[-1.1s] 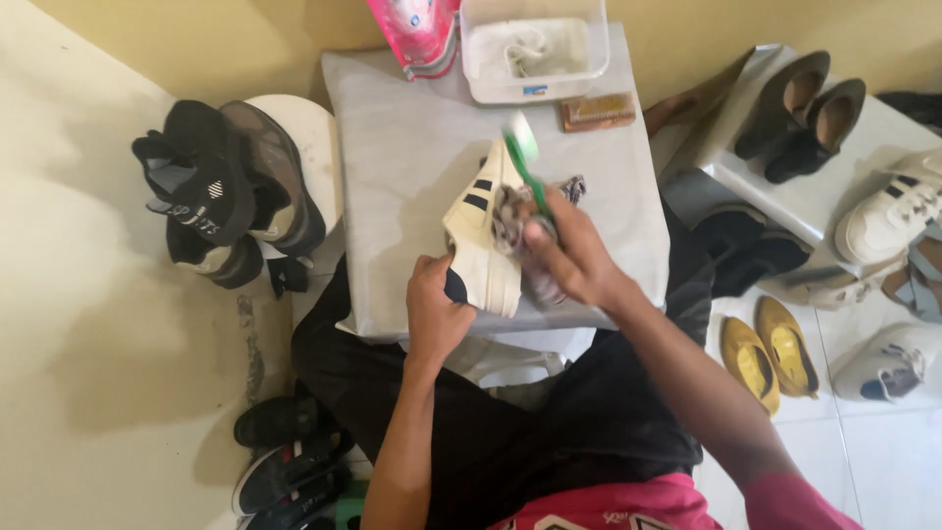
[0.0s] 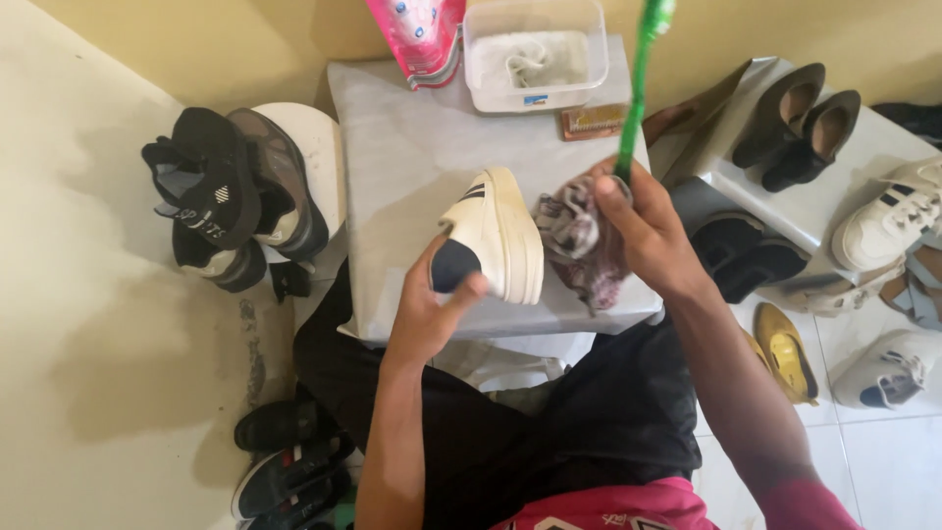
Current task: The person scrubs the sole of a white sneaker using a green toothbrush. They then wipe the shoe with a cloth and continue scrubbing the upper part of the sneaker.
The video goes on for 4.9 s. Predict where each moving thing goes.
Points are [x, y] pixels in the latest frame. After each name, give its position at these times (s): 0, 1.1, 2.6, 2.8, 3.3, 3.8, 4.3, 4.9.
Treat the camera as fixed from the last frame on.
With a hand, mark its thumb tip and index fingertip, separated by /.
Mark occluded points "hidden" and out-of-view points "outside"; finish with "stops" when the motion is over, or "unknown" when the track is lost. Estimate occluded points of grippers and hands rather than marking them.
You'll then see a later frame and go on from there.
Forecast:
white sneaker with navy stripes and heel: [490, 238] [471, 210] [480, 225] [476, 227] [461, 228] [459, 224] [460, 234] [453, 238]
green toothbrush: [636, 103] [737, 224] [653, 300] [573, 289] [579, 251] [771, 183] [514, 270] [630, 217]
gray and pink plaid cloth: [580, 243] [573, 254] [504, 254] [495, 256] [535, 278] [581, 248] [562, 266] [568, 263]
left hand: [494, 281]/[484, 263] [382, 206]/[413, 198] [417, 249]/[444, 225] [405, 250]/[438, 224] [391, 247]/[410, 231] [374, 252]/[392, 233] [395, 260]/[416, 246] [374, 274]/[391, 253]
right hand: [592, 182]/[574, 193] [625, 230]/[621, 223] [525, 259]/[544, 255] [480, 244]/[515, 236] [539, 223]/[568, 234] [645, 168]/[658, 202] [538, 182]/[552, 213] [614, 157]/[618, 182]

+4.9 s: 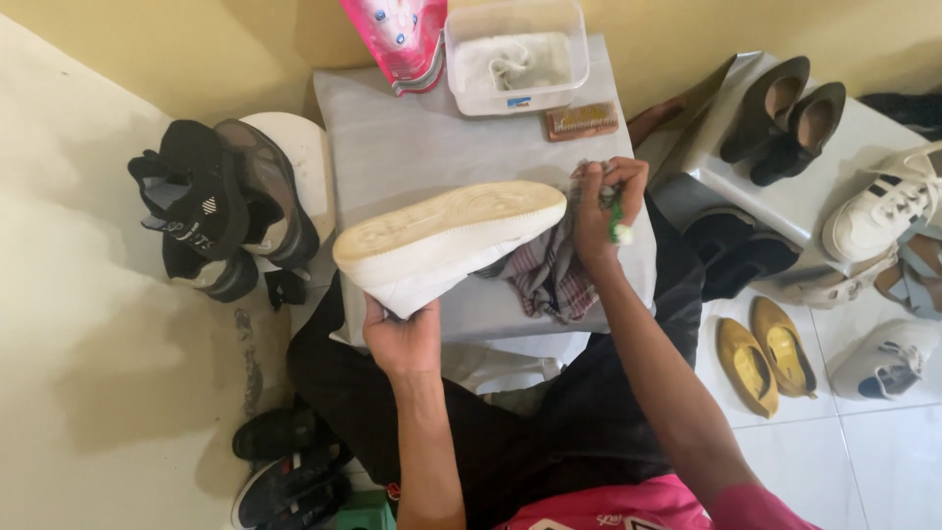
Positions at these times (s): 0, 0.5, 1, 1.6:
white sneaker with navy stripes and heel: [442, 243] [453, 243] [454, 254] [488, 269]
green toothbrush: [617, 218] [641, 215] [626, 182] [649, 225]
gray and pink plaid cloth: [556, 265] [553, 268] [553, 250] [560, 235]
left hand: [364, 280]/[380, 259] [372, 280]/[392, 257] [378, 306]/[397, 264] [473, 307]/[454, 321]
right hand: [599, 159]/[604, 184] [595, 166]/[600, 190] [606, 166]/[600, 189] [596, 234]/[596, 242]

